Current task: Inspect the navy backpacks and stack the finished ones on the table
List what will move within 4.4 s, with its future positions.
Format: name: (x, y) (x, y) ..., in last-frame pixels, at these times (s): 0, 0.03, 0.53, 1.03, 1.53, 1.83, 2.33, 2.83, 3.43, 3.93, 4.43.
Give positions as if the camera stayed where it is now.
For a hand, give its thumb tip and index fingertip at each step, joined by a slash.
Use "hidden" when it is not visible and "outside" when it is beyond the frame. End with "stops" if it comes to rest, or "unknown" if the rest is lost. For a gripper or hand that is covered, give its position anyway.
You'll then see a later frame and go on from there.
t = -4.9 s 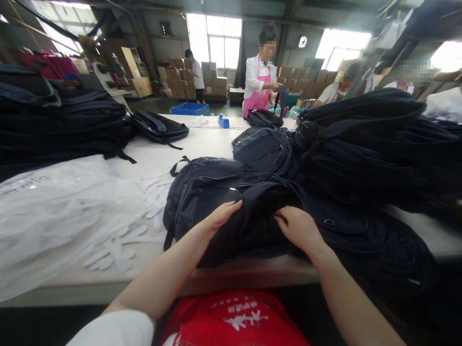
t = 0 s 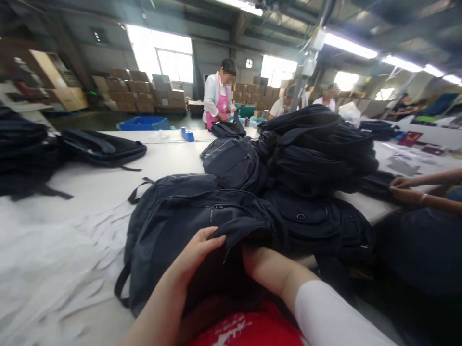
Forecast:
navy backpack: (202, 235) (202, 234) (207, 233) (208, 229) (200, 234) (204, 232) (207, 210) (206, 213) (216, 205) (221, 198) (207, 227)
left hand: (226, 240)/(229, 239) (225, 238)/(228, 237) (225, 223)/(226, 222) (248, 236)/(244, 233) (265, 214)/(262, 208) (264, 216)/(261, 210) (259, 215)/(259, 203) (266, 209)/(270, 208) (258, 204)/(265, 204) (257, 202)/(266, 201) (261, 193)/(263, 192)

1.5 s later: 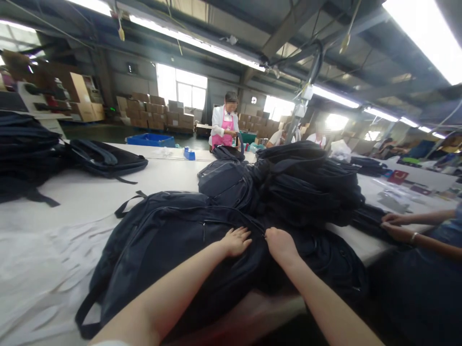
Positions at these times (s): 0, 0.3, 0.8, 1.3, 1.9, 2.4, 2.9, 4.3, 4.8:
navy backpack: (184, 255) (189, 253) (195, 229) (194, 232) (206, 224) (211, 218) (192, 248) (212, 245) (170, 253)
left hand: (254, 238)/(252, 232) (253, 241)/(251, 234) (248, 239)/(249, 227) (256, 234)/(260, 232) (248, 227)/(256, 228) (247, 226)/(257, 225) (252, 216)/(254, 215) (234, 211)/(229, 216) (143, 291)/(146, 291)
right hand: (270, 236)/(268, 241) (270, 243)/(268, 244) (266, 233)/(264, 233) (263, 237)/(263, 234) (259, 237)/(260, 231) (262, 231)/(258, 226) (268, 245)/(266, 247) (188, 311)/(182, 308) unknown

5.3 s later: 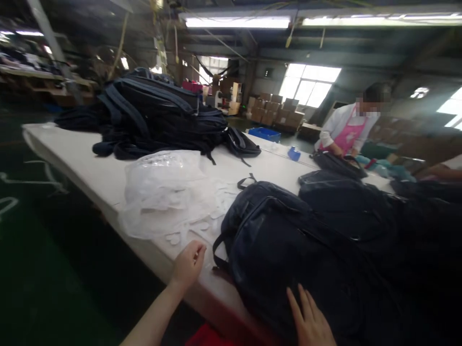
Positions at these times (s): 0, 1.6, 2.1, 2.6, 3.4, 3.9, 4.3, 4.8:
navy backpack: (289, 255) (339, 181) stops
navy backpack: (263, 195) (270, 221) (275, 218) (378, 244) (342, 289) (344, 266) (319, 248) (302, 247)
left hand: (203, 246)/(203, 251) (213, 250)/(211, 259) (212, 250)/(210, 259) (212, 251)/(211, 258) (264, 271)/(271, 257) (278, 288)/(277, 284) (341, 287)/(322, 292) (347, 302)/(331, 305)
right hand: (308, 325)/(290, 291) (260, 268)/(260, 242) (276, 248)/(273, 240) (446, 286)/(443, 289) outside outside outside/(446, 295) (320, 319)/(331, 313)

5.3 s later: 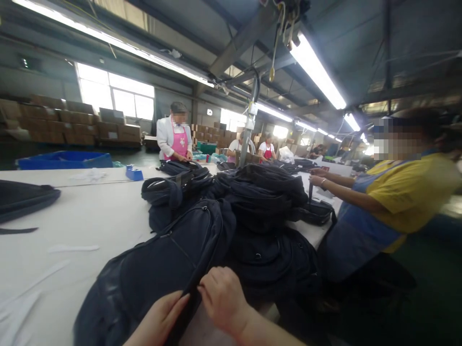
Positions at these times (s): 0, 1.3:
navy backpack: (159, 269) (159, 311)
left hand: (192, 293)/(185, 313) (183, 273)/(191, 279)
right hand: (202, 286)/(203, 288) (231, 240)/(235, 242)

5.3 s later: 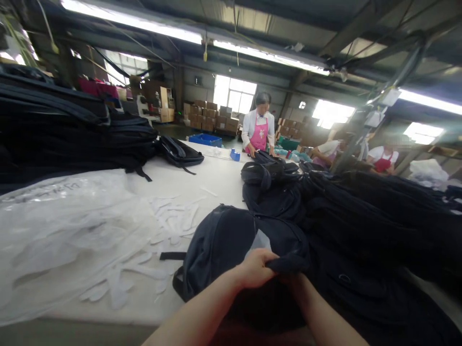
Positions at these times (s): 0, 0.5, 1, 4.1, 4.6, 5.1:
navy backpack: (242, 259) (245, 257) (247, 254) (251, 249) (282, 216) (305, 192)

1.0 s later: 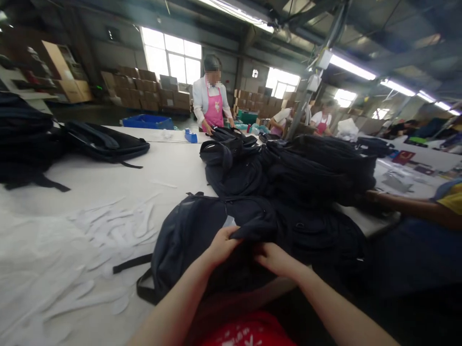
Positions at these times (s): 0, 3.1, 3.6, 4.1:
navy backpack: (215, 240) (217, 235) (245, 192) (264, 163)
right hand: (255, 253)/(253, 252) (258, 218)/(253, 217) unknown

